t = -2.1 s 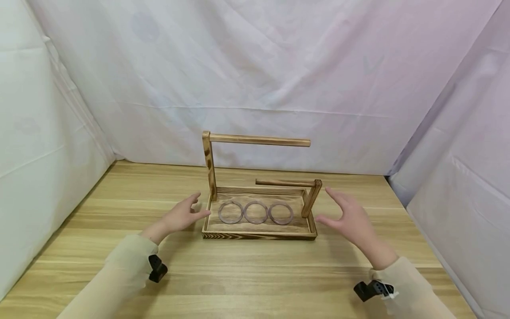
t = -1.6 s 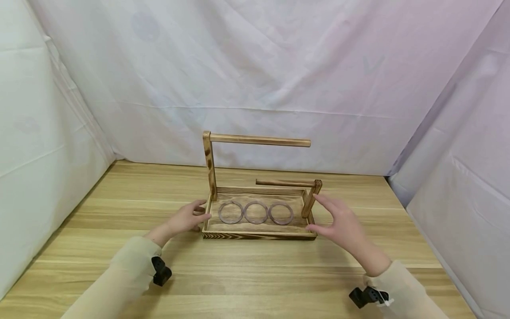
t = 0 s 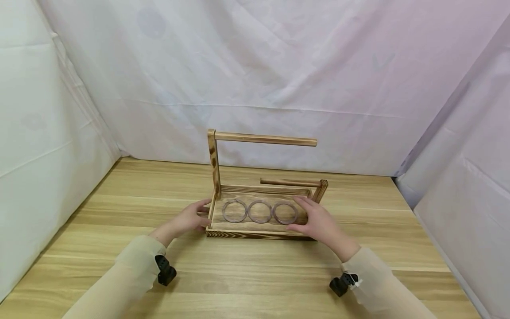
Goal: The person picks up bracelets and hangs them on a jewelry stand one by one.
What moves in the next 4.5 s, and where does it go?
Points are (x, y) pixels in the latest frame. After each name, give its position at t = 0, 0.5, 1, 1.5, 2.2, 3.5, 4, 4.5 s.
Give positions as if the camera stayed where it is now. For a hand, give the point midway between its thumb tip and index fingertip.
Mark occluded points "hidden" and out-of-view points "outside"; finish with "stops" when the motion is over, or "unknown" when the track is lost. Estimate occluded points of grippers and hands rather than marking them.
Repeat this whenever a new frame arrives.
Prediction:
translucent lilac bangle: (285, 213) (285, 213) (285, 213) (285, 213) (283, 213) (289, 212) (293, 212) (298, 213)
right hand: (291, 213) (286, 212) (281, 211) (277, 211) (277, 213) (283, 211) (287, 212) (291, 213)

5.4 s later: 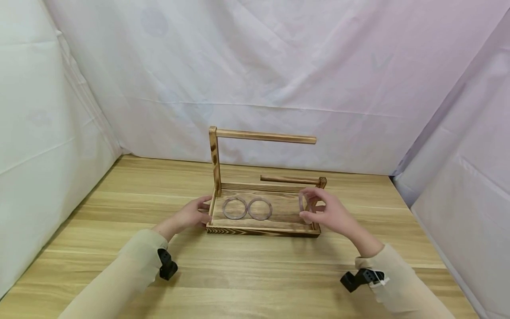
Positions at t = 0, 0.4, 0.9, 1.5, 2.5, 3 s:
translucent lilac bangle: (303, 206) (307, 203) (312, 198) (318, 188) (322, 171) (322, 165)
right hand: (301, 204) (306, 199) (311, 194) (317, 184) (324, 165) (324, 157)

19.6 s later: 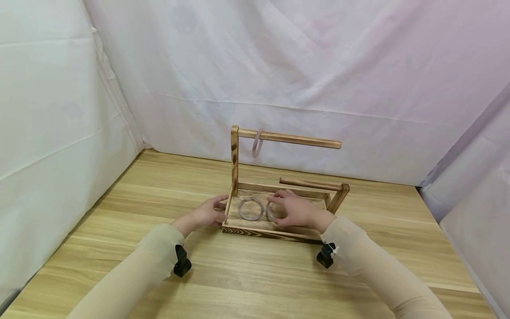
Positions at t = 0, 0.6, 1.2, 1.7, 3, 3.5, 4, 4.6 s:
translucent lilac bangle: (277, 211) (279, 212) (281, 212) (284, 213) (293, 211) (298, 203) (304, 197) (317, 185)
right hand: (270, 210) (272, 213) (274, 215) (276, 216) (287, 214) (295, 206) (301, 197) (315, 183)

